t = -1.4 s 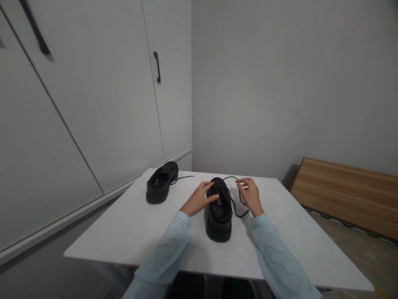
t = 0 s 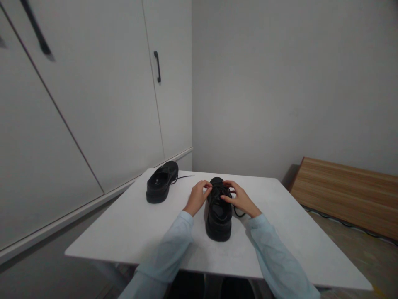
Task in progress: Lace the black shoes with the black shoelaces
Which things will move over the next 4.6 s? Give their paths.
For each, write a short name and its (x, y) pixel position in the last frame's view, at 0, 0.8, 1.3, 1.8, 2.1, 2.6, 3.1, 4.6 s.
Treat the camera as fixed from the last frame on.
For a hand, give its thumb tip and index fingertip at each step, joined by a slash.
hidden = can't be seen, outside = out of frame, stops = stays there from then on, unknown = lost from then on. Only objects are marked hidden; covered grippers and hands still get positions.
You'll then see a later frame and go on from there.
black shoelace: (225, 191) (220, 189) (217, 187) (217, 188) (217, 188) (214, 187) (213, 186) (207, 181)
left hand: (211, 189)/(212, 188) (210, 186)/(211, 187) (209, 184)/(209, 184) (211, 187)/(211, 188) (211, 185)/(210, 187) (212, 186)/(207, 182) (210, 185)/(208, 183) (203, 180)/(199, 177)

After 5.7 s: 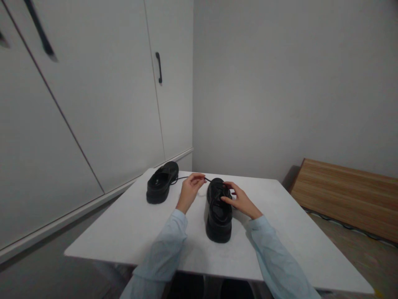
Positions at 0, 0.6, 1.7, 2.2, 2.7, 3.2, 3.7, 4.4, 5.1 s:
black shoelace: (208, 180) (228, 197) (238, 190) (224, 188) (220, 189) (218, 188) (216, 187) (210, 179) (211, 188)
left hand: (205, 181)/(204, 177) (222, 196)/(221, 190) (211, 186)/(213, 184) (208, 187)/(212, 183) (209, 188)/(212, 187) (211, 187)/(211, 187) (209, 184)/(208, 185) (205, 179)/(205, 180) (209, 191)/(209, 187)
right hand: (222, 198)/(222, 184) (220, 197)/(217, 192) (240, 181)/(242, 171) (225, 189)/(224, 186) (224, 191)/(224, 182) (221, 195)/(224, 181) stops

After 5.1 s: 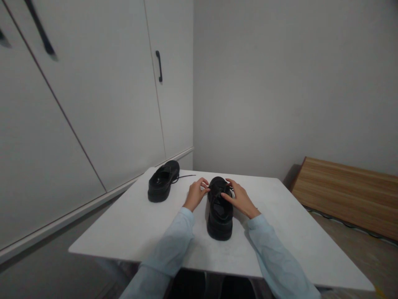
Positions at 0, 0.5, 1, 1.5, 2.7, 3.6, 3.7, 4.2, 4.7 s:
black shoelace: (211, 187) (210, 186) (207, 181) (204, 177) (211, 187) (207, 181) (206, 180) (198, 182) (189, 187)
left hand: (209, 189)/(209, 185) (208, 188)/(209, 187) (204, 183)/(204, 183) (199, 177)/(198, 178) (210, 188)/(210, 188) (199, 180)/(200, 179) (197, 177)/(197, 178) (186, 173)/(185, 175) (169, 175)/(167, 173)
right hand: (222, 194)/(225, 180) (222, 194)/(225, 180) (222, 194)/(224, 180) (222, 193)/(224, 180) (223, 195)/(226, 187) stops

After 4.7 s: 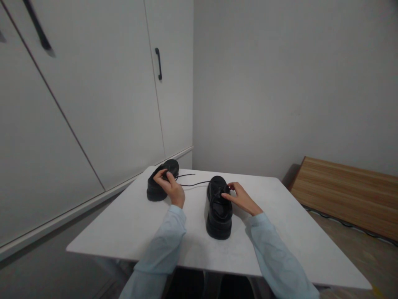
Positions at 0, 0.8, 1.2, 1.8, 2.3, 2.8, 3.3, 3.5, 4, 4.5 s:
black shoelace: (188, 185) (174, 191) (173, 192) (184, 184) (187, 185) (182, 185) stops
left hand: (168, 173)/(166, 171) (195, 183)/(200, 181) (193, 184)/(195, 183) (202, 186)/(204, 181) (205, 192)/(207, 187) (200, 182)/(201, 178) (225, 193)/(225, 191) (224, 203)/(227, 206) (225, 210)/(224, 206) (225, 210)/(225, 206)

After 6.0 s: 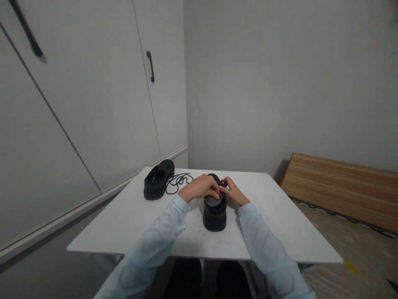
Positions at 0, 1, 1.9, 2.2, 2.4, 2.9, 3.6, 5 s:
black shoe: (215, 205) (215, 204) (214, 202) (214, 197) (214, 196) (217, 203) stops
gray insole: (214, 200) (216, 206) (206, 215) (203, 221) (201, 226) (193, 215) (200, 185) (177, 185)
left hand: (218, 198)/(219, 197) (213, 200)/(207, 191) (202, 209)/(198, 209) (199, 213)/(194, 216) (196, 220)/(192, 220) (189, 216)/(189, 210) (193, 193)/(193, 192) (174, 189)/(174, 187)

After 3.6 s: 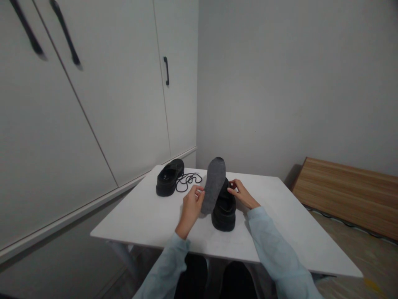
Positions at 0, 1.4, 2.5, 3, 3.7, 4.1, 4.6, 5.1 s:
black shoe: (225, 205) (223, 204) (223, 199) (223, 198) (208, 181) (192, 175) (189, 179) (190, 173)
gray insole: (213, 184) (189, 183) (192, 180) (192, 180) (192, 180) hidden hidden hidden
left hand: (203, 191)/(203, 191) (184, 187)/(184, 185) (231, 226)/(231, 210) (232, 220)/(230, 207) (208, 192)/(211, 184) (192, 185)/(195, 180) (190, 189)/(191, 181) (200, 185)/(199, 175)

